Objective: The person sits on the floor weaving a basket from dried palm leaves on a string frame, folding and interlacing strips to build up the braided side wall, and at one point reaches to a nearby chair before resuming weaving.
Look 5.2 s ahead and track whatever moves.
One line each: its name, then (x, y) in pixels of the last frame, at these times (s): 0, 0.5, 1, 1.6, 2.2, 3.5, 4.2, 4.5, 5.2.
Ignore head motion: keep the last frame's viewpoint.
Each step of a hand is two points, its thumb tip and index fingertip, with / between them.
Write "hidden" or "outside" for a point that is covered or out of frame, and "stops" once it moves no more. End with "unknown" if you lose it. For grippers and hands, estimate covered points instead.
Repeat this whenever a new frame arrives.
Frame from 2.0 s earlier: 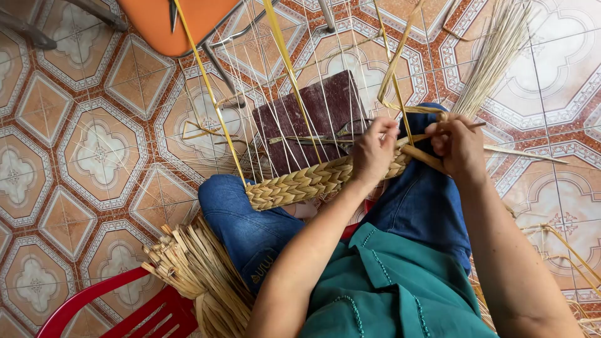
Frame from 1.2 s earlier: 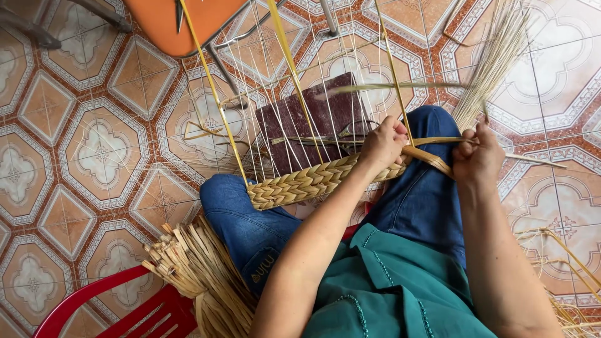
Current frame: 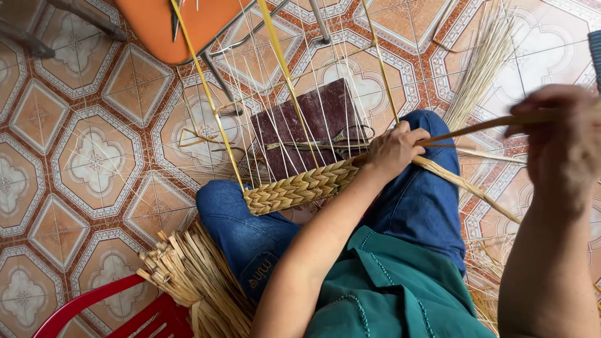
long dried leaf strip with dark end: (516, 119) (354, 51) (352, 49) (364, 34) (353, 54) (313, 102) (334, 94) (311, 108) (314, 85)
thick pale dried leaf strip: (465, 186) (422, 156) (479, 124) (367, 97) (358, 117) (371, 187) (353, 204) (361, 195) (368, 145)
left hand: (424, 150)/(426, 137) (403, 125)/(401, 139) (402, 127)/(400, 139) (389, 130)/(388, 126) (382, 153)/(383, 153) (381, 140)/(386, 138) (376, 143)/(372, 132) (378, 150)/(372, 152) (364, 142)/(363, 146)
right hand: (581, 107)/(545, 104) (416, 158)/(427, 152) (407, 142)/(408, 136) (408, 146)/(407, 121) (410, 143)/(406, 127) (394, 135)/(392, 131) (389, 142)/(388, 133) (392, 135)/(395, 132) (386, 148)/(382, 138)

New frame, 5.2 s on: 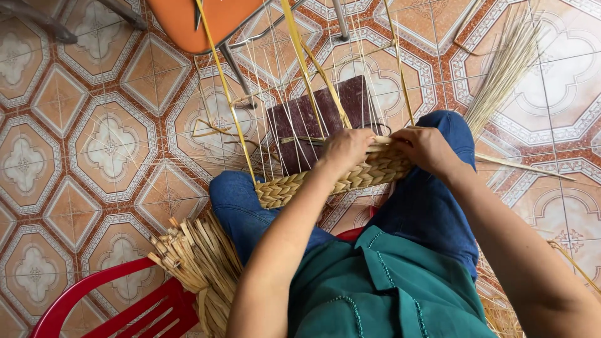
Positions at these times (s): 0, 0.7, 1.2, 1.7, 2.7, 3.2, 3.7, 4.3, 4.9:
long dried leaf strip with dark end: (326, 80) (325, 77) (338, 110) (305, 211) (292, 213) (289, 185) (314, 157) (306, 87) (301, 172)
thick pale dried leaf strip: (377, 143) (376, 135) (355, 96) (350, 98) (373, 151) (376, 150) (371, 156) (371, 161) (363, 168)
left hand: (374, 139)/(372, 143) (354, 128)/(356, 134) (380, 151)/(375, 152) (377, 151)/(379, 149) (358, 154)/(352, 150) (372, 145)/(371, 139) (379, 116)/(382, 129) (364, 155)/(355, 145) (355, 175)/(339, 144)
right hand: (395, 146)/(392, 137) (394, 142)/(393, 137) (395, 138)/(399, 136) (396, 135)/(397, 132) (394, 137)/(397, 133) (385, 147)/(384, 135) (390, 138)/(391, 135) (383, 142)/(380, 139) (381, 141)/(382, 135)

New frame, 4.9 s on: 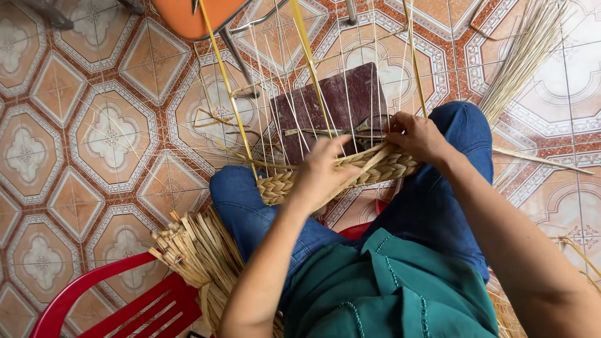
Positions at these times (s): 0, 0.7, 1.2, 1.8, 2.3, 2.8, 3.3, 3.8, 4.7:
long dried leaf strip with dark end: (305, 167) (302, 146) (281, 155) (282, 171) (319, 165) (297, 143) (292, 125) (285, 131) (296, 198)
thick pale dried leaf strip: (371, 163) (351, 109) (341, 114) (368, 155) (355, 154) (364, 148) (361, 155) (359, 156) (338, 181)
left hand: (363, 171)/(346, 139) (380, 137)/(378, 134) (379, 138)/(382, 136) (365, 165)/(350, 149) (331, 156)/(327, 158) (363, 140)/(363, 142) (345, 131)/(352, 135) (335, 113)/(331, 90) (214, 217)/(210, 206)
right hand: (389, 135)/(391, 129) (387, 133)/(387, 128) (386, 133)/(384, 129) (381, 134)/(386, 127) (376, 149)/(372, 137) (374, 138)/(374, 130) (374, 137)/(374, 133) (370, 138)/(369, 135) (412, 119)/(409, 112)

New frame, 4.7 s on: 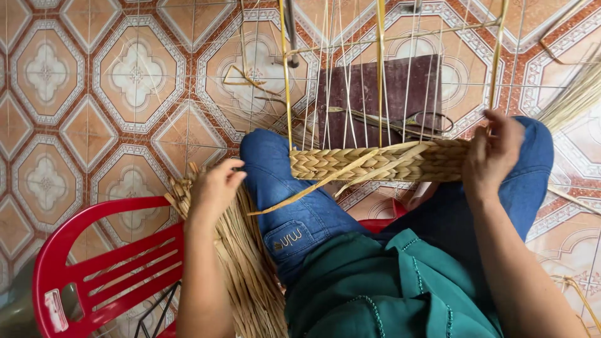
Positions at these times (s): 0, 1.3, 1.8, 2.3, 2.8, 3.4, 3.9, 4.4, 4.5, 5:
long dried leaf strip with dark end: (329, 178) (329, 178) (326, 185) (332, 185) (329, 175) (324, 173) (321, 177) (309, 180) (308, 182) hidden
thick pale dried leaf strip: (376, 172) (376, 172) (399, 164) (399, 185) (390, 188) (414, 130) (435, 90) (433, 101) (437, 86) hidden
long tan dried leaf strip: hidden (184, 214) (297, 194) (296, 210) (283, 193) (285, 188) (281, 194) (349, 164) (348, 167) (288, 155)
left hand: (248, 176)/(245, 165) (149, 175)/(151, 165) (401, 148)/(407, 140) (421, 145)/(419, 139) (426, 152)/(420, 139) (410, 132)/(402, 126) (415, 130)/(414, 125) (384, 137)/(379, 142) (397, 147)/(392, 139) (387, 140)/(386, 132)
right hand: (476, 127)/(476, 119) (476, 135)/(497, 111) (427, 130)/(432, 123) (443, 154)/(446, 153) (437, 124)/(441, 122) (413, 141)/(413, 131) (427, 128)/(426, 129) (411, 131)/(415, 130) (413, 129)/(418, 128) (400, 149)/(398, 133)

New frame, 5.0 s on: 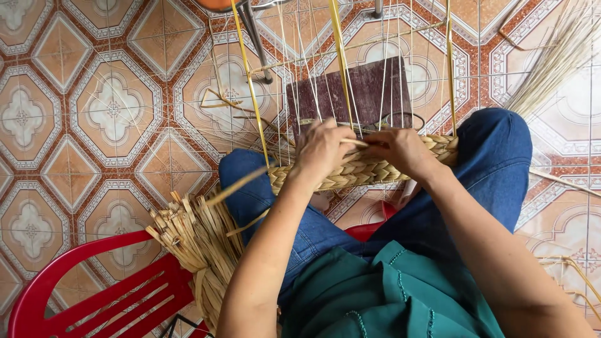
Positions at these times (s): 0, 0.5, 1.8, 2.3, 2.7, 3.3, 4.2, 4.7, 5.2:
long tan dried leaf strip: (258, 174) (358, 79) (279, 155) (265, 153) (314, 103) (358, 73) (321, 185) (280, 150) (324, 67)
left hand: (354, 145)/(352, 138) (368, 136)/(361, 120) (342, 155)/(338, 136) (345, 156)/(346, 145) (345, 125)/(339, 123) (349, 127)/(352, 120) (323, 192)/(315, 180) (284, 156)/(295, 148) (342, 129)/(348, 125)
right hand: (368, 153)/(364, 137) (382, 132)/(385, 128) (369, 137)/(371, 133) (384, 123)/(384, 124) (358, 142)/(362, 134) (362, 137)/(362, 136) (362, 144)/(356, 132) (348, 155)/(342, 142) (351, 136)/(350, 129)

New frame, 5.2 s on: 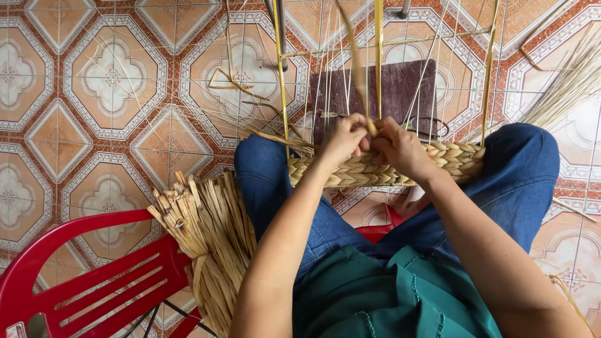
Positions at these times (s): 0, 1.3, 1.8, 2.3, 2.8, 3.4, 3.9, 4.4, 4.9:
long tan dried leaf strip: (357, 66) (300, 143) (331, 93) (294, 146) (333, 157) (283, 146) (299, 126) (319, 94) (268, 143)
left hand: (365, 131)/(371, 128) (343, 155)/(339, 151) (352, 142)/(352, 146) (315, 133)/(339, 127) (336, 153)/(331, 152) (313, 174)/(313, 173) (341, 154)/(335, 154) (344, 128)/(348, 141) (325, 158)/(315, 146)
right hand: (376, 139)/(376, 132) (356, 158)/(357, 142) (363, 138)/(366, 130) (358, 141)/(360, 138) (364, 140)/(372, 138) (346, 164)/(341, 146) (344, 147)/(348, 144) (355, 138)/(357, 140) (346, 145)/(345, 139)

